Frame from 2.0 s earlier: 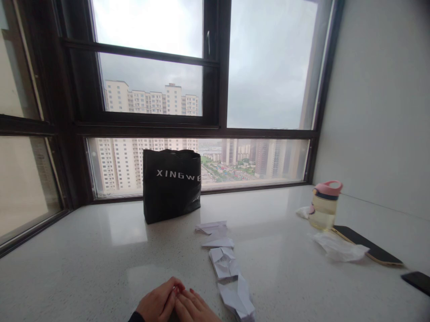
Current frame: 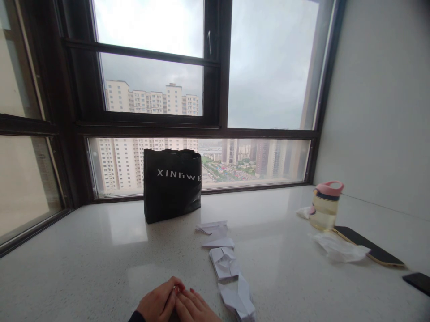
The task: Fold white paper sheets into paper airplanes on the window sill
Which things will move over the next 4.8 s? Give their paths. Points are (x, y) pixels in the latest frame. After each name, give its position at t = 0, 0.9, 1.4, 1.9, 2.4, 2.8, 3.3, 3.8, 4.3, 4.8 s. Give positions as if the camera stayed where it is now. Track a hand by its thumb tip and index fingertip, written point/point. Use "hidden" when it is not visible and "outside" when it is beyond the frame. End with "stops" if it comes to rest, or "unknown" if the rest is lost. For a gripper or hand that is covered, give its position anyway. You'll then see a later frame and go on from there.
bunch of folded white papers: (224, 263) (224, 263) (224, 263) (224, 263) (224, 263) (223, 260) (215, 260) (191, 267) (183, 263) (180, 272)
left hand: (177, 292)/(183, 296) (177, 292)/(183, 296) (177, 293)/(184, 296) (177, 292)/(184, 297) (177, 283)/(184, 278) (237, 312)/(238, 287) (227, 302)/(220, 265) (195, 283)/(189, 254) (175, 278)/(176, 255) (165, 274)/(156, 248)
right hand: (175, 319)/(171, 301) (173, 320)/(170, 301) (173, 320)/(170, 302) outside/(171, 303) (181, 317)/(179, 305) (211, 224)/(211, 220) (215, 245)/(214, 235) (200, 259)/(200, 244) (199, 261)/(200, 238) (207, 268)/(193, 262)

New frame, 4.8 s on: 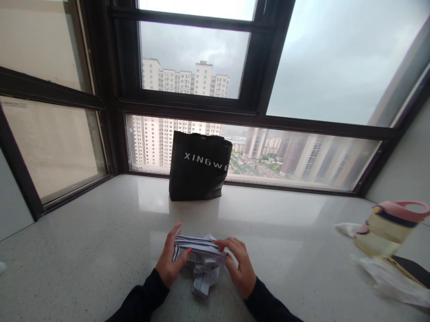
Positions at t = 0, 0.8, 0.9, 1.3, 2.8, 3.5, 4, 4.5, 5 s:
bunch of folded white papers: (202, 253) (203, 255) (203, 263) (200, 268) (204, 278) (205, 272) (205, 271) (206, 272) (200, 267)
left hand: (187, 250)/(180, 226) (179, 242)/(178, 225) (187, 248)/(184, 230) (192, 259)/(194, 241) (178, 239)/(180, 227) (195, 254)/(193, 254) (193, 251)/(191, 253) (192, 250)/(190, 252) (188, 244)/(186, 246)
right hand: (227, 258)/(214, 248) (228, 242)/(225, 234) (223, 244)/(221, 240) (207, 281)/(208, 240) (223, 254)/(217, 233) (222, 249)/(214, 245) (222, 305)/(220, 282) (233, 310)/(235, 294) (206, 304)/(203, 248)

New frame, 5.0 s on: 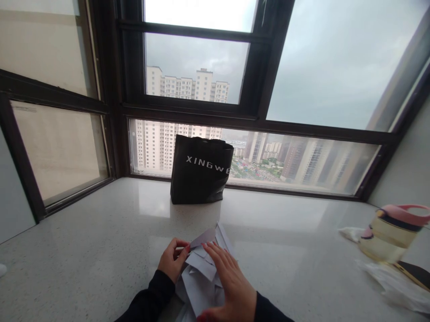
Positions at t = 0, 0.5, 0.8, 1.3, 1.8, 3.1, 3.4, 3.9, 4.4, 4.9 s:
bunch of folded white papers: (203, 270) (205, 275) (206, 274) (216, 276) (217, 278) (158, 257) (152, 256) (143, 257) (142, 257) (137, 258)
left hand: (191, 247)/(188, 248) (188, 244)/(187, 240) (179, 243)/(178, 230) (210, 280)/(211, 256) (207, 289)/(224, 276) (200, 281)/(203, 269) (198, 270)/(198, 253) (186, 268)/(185, 252) (199, 274)/(194, 254) (194, 267)/(184, 245)
right hand: (209, 308)/(205, 250) (212, 272)/(213, 245) (229, 266)/(222, 249) (234, 246)/(232, 232) (230, 246)/(227, 234) (195, 246)/(187, 242) (202, 242)/(189, 230) (197, 247)/(182, 236) (213, 269)/(203, 244) (212, 273)/(199, 255)

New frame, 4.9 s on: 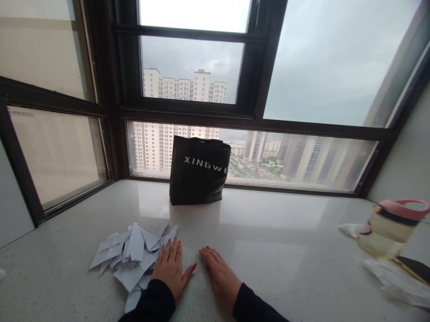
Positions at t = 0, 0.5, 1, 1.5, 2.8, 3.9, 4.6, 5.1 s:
left hand: (193, 267)/(183, 245) (197, 280)/(203, 256) (197, 279)/(203, 256) (197, 280)/(203, 256) (196, 280)/(203, 257) (198, 284)/(202, 259) (176, 250)/(183, 233) (175, 245)/(178, 226)
right hand: (211, 272)/(198, 255) (210, 276)/(198, 256) (209, 276)/(198, 256) (210, 277)/(199, 256) (209, 277)/(198, 258) (209, 273)/(197, 261) (207, 276)/(197, 262) (203, 267)/(198, 258)

